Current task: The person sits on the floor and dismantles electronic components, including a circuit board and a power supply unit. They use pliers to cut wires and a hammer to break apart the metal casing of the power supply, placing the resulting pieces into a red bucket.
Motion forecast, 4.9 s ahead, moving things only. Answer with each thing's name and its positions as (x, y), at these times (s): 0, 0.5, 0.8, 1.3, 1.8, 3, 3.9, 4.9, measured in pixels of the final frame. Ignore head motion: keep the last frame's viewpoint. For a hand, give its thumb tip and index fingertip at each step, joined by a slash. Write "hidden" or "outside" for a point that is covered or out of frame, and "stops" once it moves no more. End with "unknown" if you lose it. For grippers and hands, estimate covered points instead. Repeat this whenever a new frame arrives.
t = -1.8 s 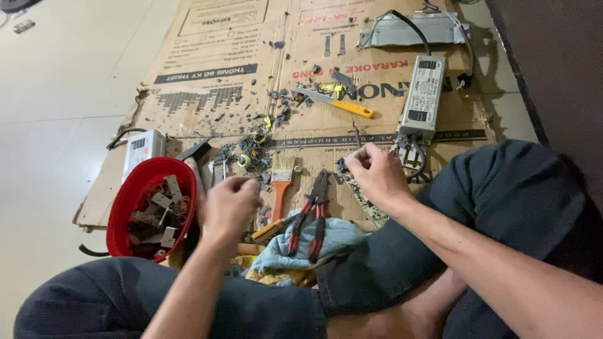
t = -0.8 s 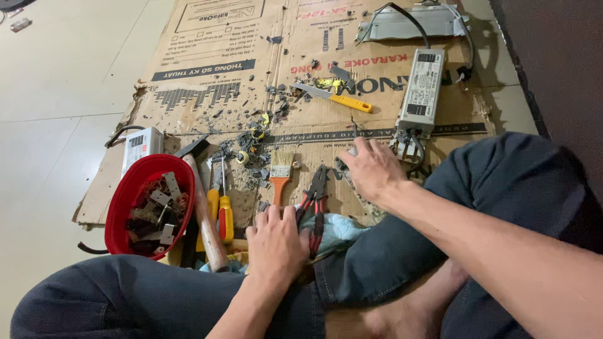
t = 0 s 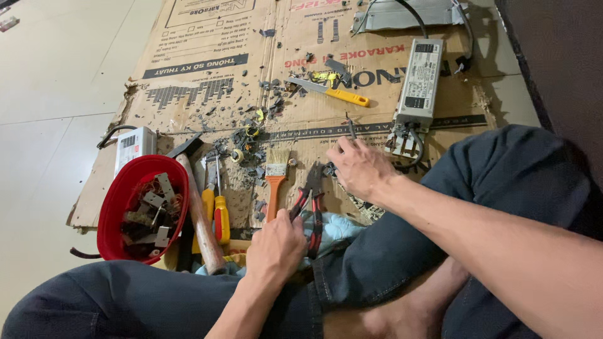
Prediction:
red and black pliers: (308, 201) (293, 195) (295, 196) (294, 197) (295, 196) (304, 196) (258, 177) (260, 191)
left hand: (300, 216)/(291, 232) (279, 209)/(276, 222) (284, 213)/(272, 214) (284, 227)/(271, 222) (286, 226)/(274, 228) (283, 210)/(286, 218) (244, 198)/(238, 200) (257, 172)/(257, 167)
right hand: (337, 164)/(339, 161) (349, 162)/(338, 162) (342, 165)/(332, 159) (335, 172)/(335, 162) (338, 164)/(340, 153) (343, 165)/(351, 155) (345, 167)/(357, 157) (336, 175)/(342, 161)

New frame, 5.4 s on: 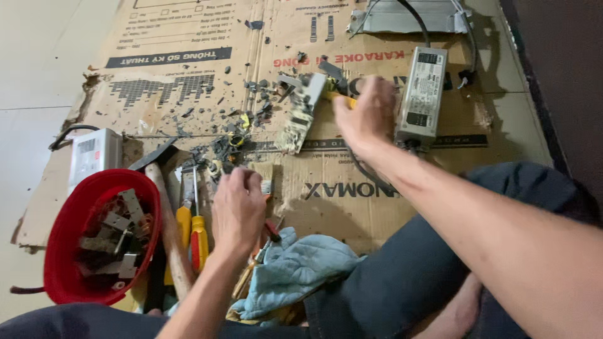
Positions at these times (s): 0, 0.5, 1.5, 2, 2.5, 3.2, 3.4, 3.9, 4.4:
red and black pliers: (262, 224) (262, 224) (262, 224) (262, 224) (262, 224) (262, 224) (262, 224) (223, 207) (233, 210)
long silver power supply with black cables: (423, 95) (423, 102) (362, 175) (351, 198) stops
small copper coil with gray coating: hidden hidden hidden (268, 244) (312, 201) (318, 203) (316, 201) (312, 204) (317, 201)
left hand: (254, 176)/(256, 182) (282, 213)/(284, 212) (291, 236)/(284, 239) (283, 237)/(276, 226) (311, 210)/(303, 199) (309, 211)/(301, 202) (308, 210)/(303, 205) (262, 221)/(236, 202) (243, 230)/(244, 214)
right hand: (343, 99)/(360, 86) (394, 148)/(439, 110) (358, 201)/(352, 161) (333, 221)/(339, 180) (318, 202)/(323, 191) (316, 205)/(321, 198) (316, 207)/(318, 200) (308, 212)/(310, 206) (312, 208)/(317, 199)

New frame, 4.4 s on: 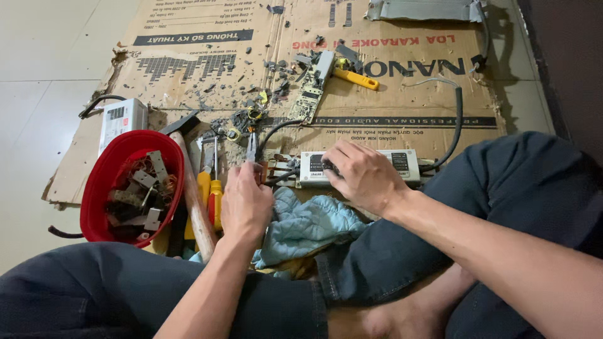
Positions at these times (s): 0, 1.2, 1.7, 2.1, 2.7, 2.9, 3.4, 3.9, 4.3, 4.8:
flat screwdriver with amber handle: (261, 236) (272, 214) (269, 219) (272, 219) (313, 195) (317, 191) (320, 190) (323, 188) (325, 187) hidden
light blue and yellow cloth: (305, 227) (305, 227) (305, 227) (315, 229) (340, 225) stops
left hand: (260, 190)/(261, 177) (257, 235)/(252, 230) (272, 236)/(256, 231) (283, 236)/(265, 238) (302, 204)/(301, 205) (309, 198)/(309, 196) (317, 196)/(320, 198) (339, 194)/(336, 190) (323, 191)/(326, 186) (319, 182)/(321, 181)

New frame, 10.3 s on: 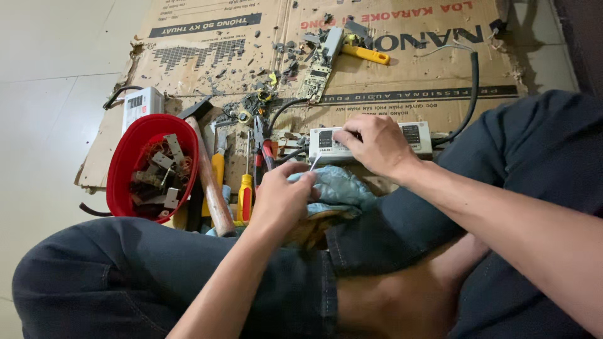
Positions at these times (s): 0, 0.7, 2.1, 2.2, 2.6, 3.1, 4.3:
flat screwdriver with amber handle: (310, 170) (323, 149) (337, 146) (337, 149) (327, 149) hidden (319, 135)
left hand: (318, 174)/(316, 169) (325, 152)/(326, 148) (347, 150)/(350, 162) (343, 157)/(355, 160) (324, 155)/(328, 153) (334, 140)/(328, 143) (342, 142)/(337, 137)
right hand: (337, 133)/(343, 144) (358, 127)/(355, 126) (347, 142)/(345, 135) (348, 143)/(344, 136) (344, 144)/(345, 134) (344, 144)/(344, 135) (341, 136)/(340, 130)

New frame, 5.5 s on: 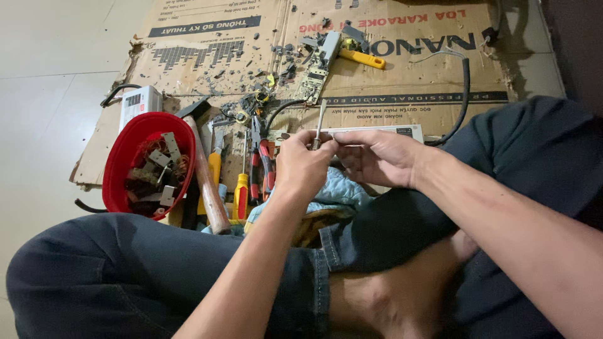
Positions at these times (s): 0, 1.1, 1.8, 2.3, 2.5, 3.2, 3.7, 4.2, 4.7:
flat screwdriver with amber handle: (318, 137) (141, 162) (243, 108) (288, 111) (309, 112) (303, 142) (296, 170) (300, 162) hidden
ring coil with yellow tape: (239, 117) (239, 117) hidden hidden hidden (332, 138) (333, 136) (339, 135) (339, 135)
left hand: (335, 145)/(331, 139) (164, 163)/(156, 161) (247, 119)/(244, 117) (254, 113)/(247, 109) (325, 124)/(306, 102) (318, 148)/(316, 141) (299, 174)/(300, 169) (303, 165)/(302, 160) (314, 142)/(322, 144)
right hand: (335, 136)/(330, 140) (333, 140)/(326, 149) (338, 147)/(337, 147) (337, 139)/(336, 143) (344, 121)/(337, 132) (346, 146)/(343, 141) (340, 145)/(339, 126) stops

